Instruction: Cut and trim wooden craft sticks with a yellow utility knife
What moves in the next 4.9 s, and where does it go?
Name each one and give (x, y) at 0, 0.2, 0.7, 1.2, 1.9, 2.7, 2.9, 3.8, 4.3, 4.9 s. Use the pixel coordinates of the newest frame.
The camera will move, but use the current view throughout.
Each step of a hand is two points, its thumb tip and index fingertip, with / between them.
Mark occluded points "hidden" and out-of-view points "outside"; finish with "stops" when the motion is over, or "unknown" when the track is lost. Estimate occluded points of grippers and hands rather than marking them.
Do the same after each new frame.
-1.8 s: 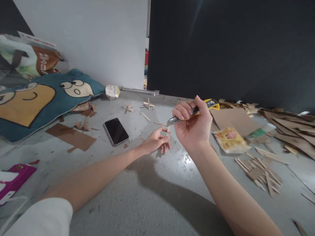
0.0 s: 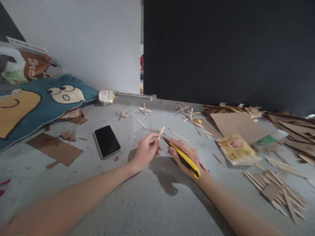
yellow utility knife: (184, 158) (184, 157) (183, 156) (184, 155) (180, 156) (187, 146) (188, 145) (187, 144) (188, 153) (196, 138)
right hand: (171, 149)/(166, 142) (170, 147)/(165, 140) (170, 148)/(164, 140) (170, 147)/(165, 141) (169, 147)/(162, 143) (174, 138)/(166, 139) (176, 137)/(168, 138) (175, 136)/(168, 138) (175, 143)/(168, 142) (187, 131)/(177, 132)

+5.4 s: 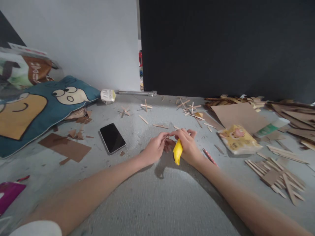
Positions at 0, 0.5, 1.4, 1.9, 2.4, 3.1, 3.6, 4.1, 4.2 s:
yellow utility knife: (178, 150) (176, 154) (192, 149) (191, 145) (181, 147) (192, 137) (194, 135) (197, 127) (190, 129)
wooden craft stick: (169, 134) (168, 131) (164, 128) (165, 130) (164, 136) (165, 132) (170, 144) stops
left hand: (168, 138)/(172, 138) (166, 135)/(168, 134) (167, 132)/(164, 135) (167, 134)/(161, 136) (167, 132)/(162, 137) (166, 139)/(167, 134) (166, 145)/(169, 147) (168, 146)/(174, 145) (168, 146)/(174, 145)
right hand: (172, 139)/(167, 136) (169, 142)/(166, 143) (177, 138)/(172, 138) (182, 133)/(179, 127) (168, 141)/(163, 139) (178, 129)/(179, 130) (186, 127)/(180, 135) (191, 119)/(189, 125) (188, 118)/(189, 123)

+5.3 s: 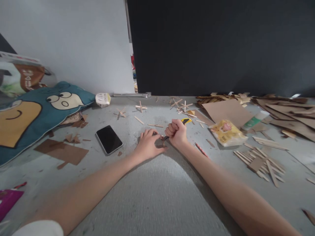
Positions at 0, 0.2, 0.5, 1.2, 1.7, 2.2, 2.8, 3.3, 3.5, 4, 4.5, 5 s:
left hand: (166, 148)/(162, 142) (166, 148)/(162, 141) (166, 148)/(162, 141) (158, 134)/(158, 126) (118, 128)/(105, 122) (119, 129)/(108, 123) (122, 131)/(111, 121) (120, 124)/(108, 118) (136, 124)/(133, 121) (152, 139)/(156, 132) (149, 140)/(156, 131) (149, 139)/(156, 132)
right hand: (172, 121)/(179, 130) (171, 120)/(179, 130) (170, 120)/(179, 130) (167, 122)/(176, 132) (168, 122)/(177, 131) (168, 121)/(178, 131) (169, 121)/(178, 130) (169, 122)/(178, 131) (168, 122)/(177, 132) (164, 123)/(174, 134) (163, 124)/(174, 135) (166, 123)/(177, 134)

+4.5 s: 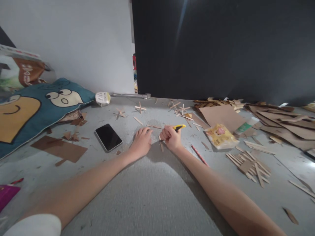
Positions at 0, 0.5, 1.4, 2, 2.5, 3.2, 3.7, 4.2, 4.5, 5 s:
wooden craft stick: (161, 145) (161, 145) (160, 143) (160, 143) (159, 145) (156, 146) (155, 149) stops
left hand: (147, 140)/(154, 132) (147, 139)/(154, 133) (163, 152)/(162, 141) (163, 152)/(162, 141) (163, 155)/(163, 140) (162, 155)/(160, 142) (147, 138)/(151, 129) (146, 137)/(148, 128) (146, 136)/(148, 127) (149, 138)/(154, 134)
right hand: (162, 125)/(172, 136) (165, 125)/(174, 136) (166, 125)/(175, 137) (164, 126)/(174, 137) (164, 126)/(173, 137) (163, 128)/(172, 139) (164, 126)/(174, 137) (157, 130)/(168, 140) (158, 129)/(169, 140) (161, 127)/(172, 139)

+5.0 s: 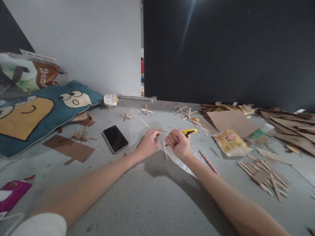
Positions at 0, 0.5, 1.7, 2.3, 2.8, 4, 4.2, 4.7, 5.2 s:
left hand: (156, 141)/(161, 137) (163, 146)/(164, 147) (152, 154)/(164, 151) (163, 160)/(168, 147) (167, 156)/(166, 148) (167, 154)/(166, 146) (165, 155)/(166, 147) (164, 154)/(165, 147) (163, 151)/(167, 145)
right hand: (169, 131)/(180, 143) (173, 130)/(181, 142) (181, 128)/(185, 141) (182, 128)/(186, 139) (178, 130)/(184, 141) (169, 131)/(179, 142) (170, 130)/(179, 141) stops

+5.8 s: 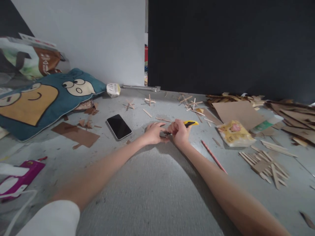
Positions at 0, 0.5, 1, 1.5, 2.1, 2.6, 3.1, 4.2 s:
left hand: (168, 143)/(168, 136) (170, 141)/(167, 135) (170, 142)/(168, 134) (172, 142)/(169, 130) (172, 143)/(170, 130) (172, 143)/(169, 127) (172, 143)/(170, 129) (171, 142)/(168, 130)
right hand: (173, 119)/(182, 130) (174, 115)/(183, 126) (179, 113)/(185, 124) (182, 109)/(184, 123) (182, 109)/(184, 123) (180, 109)/(184, 123) (179, 109)/(180, 121) (182, 114)/(187, 127)

